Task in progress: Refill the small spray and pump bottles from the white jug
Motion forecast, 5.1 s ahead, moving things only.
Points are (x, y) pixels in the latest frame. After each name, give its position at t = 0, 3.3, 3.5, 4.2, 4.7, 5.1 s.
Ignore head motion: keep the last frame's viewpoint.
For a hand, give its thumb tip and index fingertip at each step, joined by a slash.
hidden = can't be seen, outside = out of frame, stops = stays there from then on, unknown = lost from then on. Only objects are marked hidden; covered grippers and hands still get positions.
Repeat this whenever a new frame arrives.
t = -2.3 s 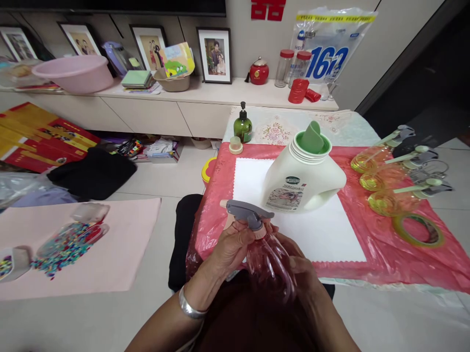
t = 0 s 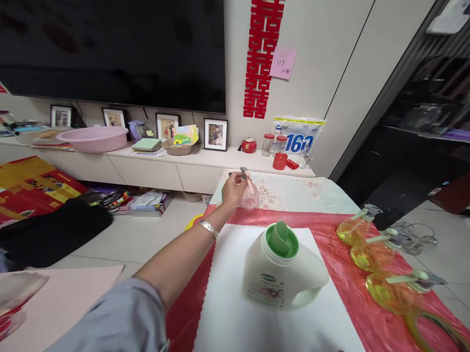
smooth yellow bottle: (389, 291) (389, 291) outside (328, 237) (325, 230) (330, 227)
grey and green spray head: (424, 281) (424, 281) (199, 279) (204, 286) stops

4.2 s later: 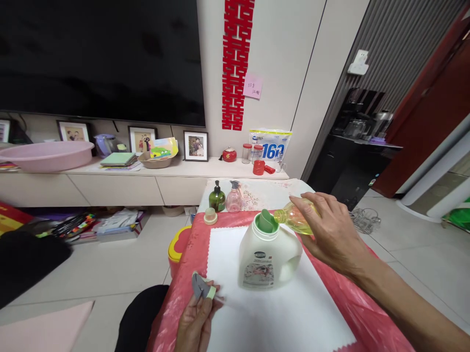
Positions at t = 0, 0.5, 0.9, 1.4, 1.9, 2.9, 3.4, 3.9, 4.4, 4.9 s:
smooth yellow bottle: (297, 217) (294, 212) (296, 208) (295, 201) (295, 195) (290, 320) (264, 328) (250, 333) (247, 333) (244, 337)
grey and green spray head: (202, 287) (202, 288) (202, 288) (202, 287) (201, 287) (190, 282) (206, 288) (219, 295) (219, 297) (217, 299)
left hand: (211, 297)/(209, 285) (210, 297)/(209, 285) (209, 298)/(209, 286) (210, 297)/(209, 285) (209, 297)/(207, 284) (198, 286)/(197, 282) (218, 299)/(216, 287) (231, 316)/(229, 296) (232, 319)/(232, 302) (229, 323)/(231, 303)
right hand: (307, 225)/(294, 201) (312, 213)/(286, 199) (304, 208)/(284, 201) (299, 202)/(283, 201) (298, 200)/(282, 197) (299, 332)/(289, 286) (274, 348)/(266, 294) outside/(256, 298) outside/(254, 301) outside/(247, 303)

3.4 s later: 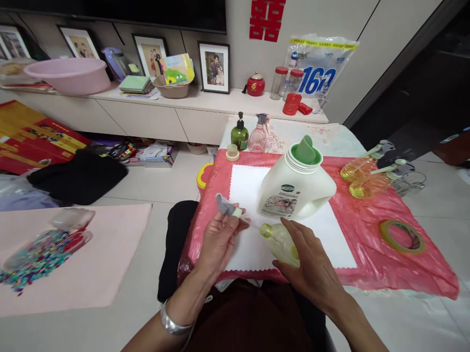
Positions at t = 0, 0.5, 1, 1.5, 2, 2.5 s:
smooth yellow bottle: (283, 244) (273, 245) (272, 246) (268, 248) (276, 275) (261, 241)
grey and green spray head: (228, 207) (238, 215) (237, 216) (236, 217) (239, 222) (226, 210)
left hand: (239, 216)/(237, 207) (251, 230)/(249, 217) (252, 232)/(251, 221) (249, 234)/(250, 221) (246, 240)/(248, 232) (234, 219)/(234, 214)
right hand: (283, 256)/(284, 221) (269, 257)/(274, 223) (268, 256)/(273, 224) (262, 261)/(266, 224) unknown

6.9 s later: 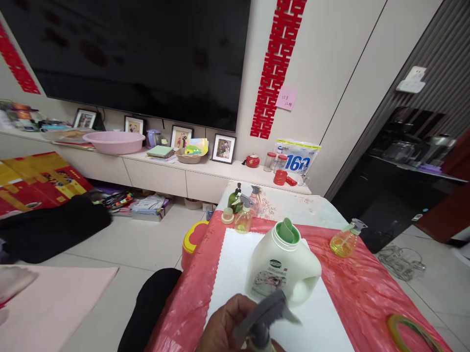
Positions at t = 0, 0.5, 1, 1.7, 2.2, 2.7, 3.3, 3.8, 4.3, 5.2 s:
ribbed yellow bottle: hidden hidden hidden (323, 233) (321, 227) (321, 215) (324, 222) (299, 346) (275, 342) (261, 341)
grey and green spray head: hidden hidden (196, 263) (214, 279) (216, 283) (217, 284) (215, 284) (184, 270) (211, 281) (226, 288)

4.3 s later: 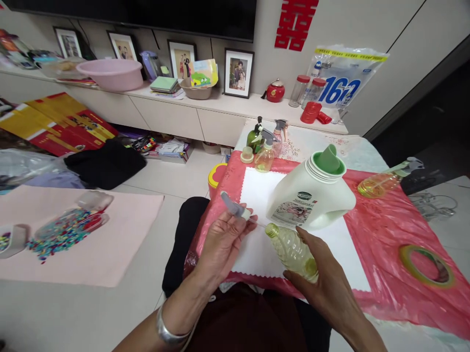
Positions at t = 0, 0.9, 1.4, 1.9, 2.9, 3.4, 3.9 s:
ribbed yellow bottle: (292, 252) (280, 250) (271, 262) (272, 266) (246, 221) (256, 173) (257, 173)
grey and green spray head: (234, 206) (249, 213) (252, 209) (255, 208) (221, 190) (263, 151) (264, 154)
left hand: (247, 217)/(243, 208) (264, 228)/(261, 216) (263, 227)/(264, 218) (261, 228)/(264, 219) (232, 205)/(226, 184) (263, 163)/(258, 152) (262, 170)/(254, 157)
right hand: (292, 264)/(299, 229) (277, 264)/(287, 229) (278, 279)/(268, 237) (283, 277)/(265, 239) (282, 266)/(269, 236) unknown

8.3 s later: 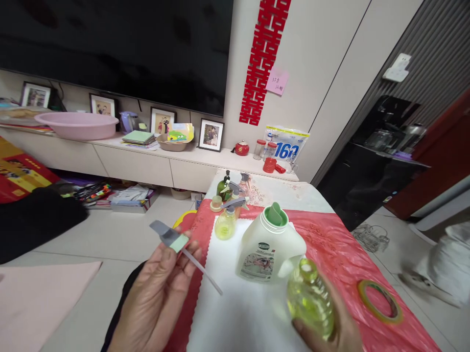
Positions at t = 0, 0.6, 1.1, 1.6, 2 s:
ribbed yellow bottle: (310, 302) (310, 220) (309, 213) (308, 205) (311, 196)
grey and green spray head: (170, 236) (204, 261) (205, 263) (207, 264) (208, 266)
left hand: (181, 245)/(178, 236) (209, 272)/(211, 261) (210, 274)/(212, 264) (210, 274)/(213, 263) (215, 276)/(213, 260)
right hand: (303, 299)/(320, 264) (317, 229)/(315, 202) (332, 218)/(311, 195) (331, 204)/(305, 191) (326, 199)/(302, 190)

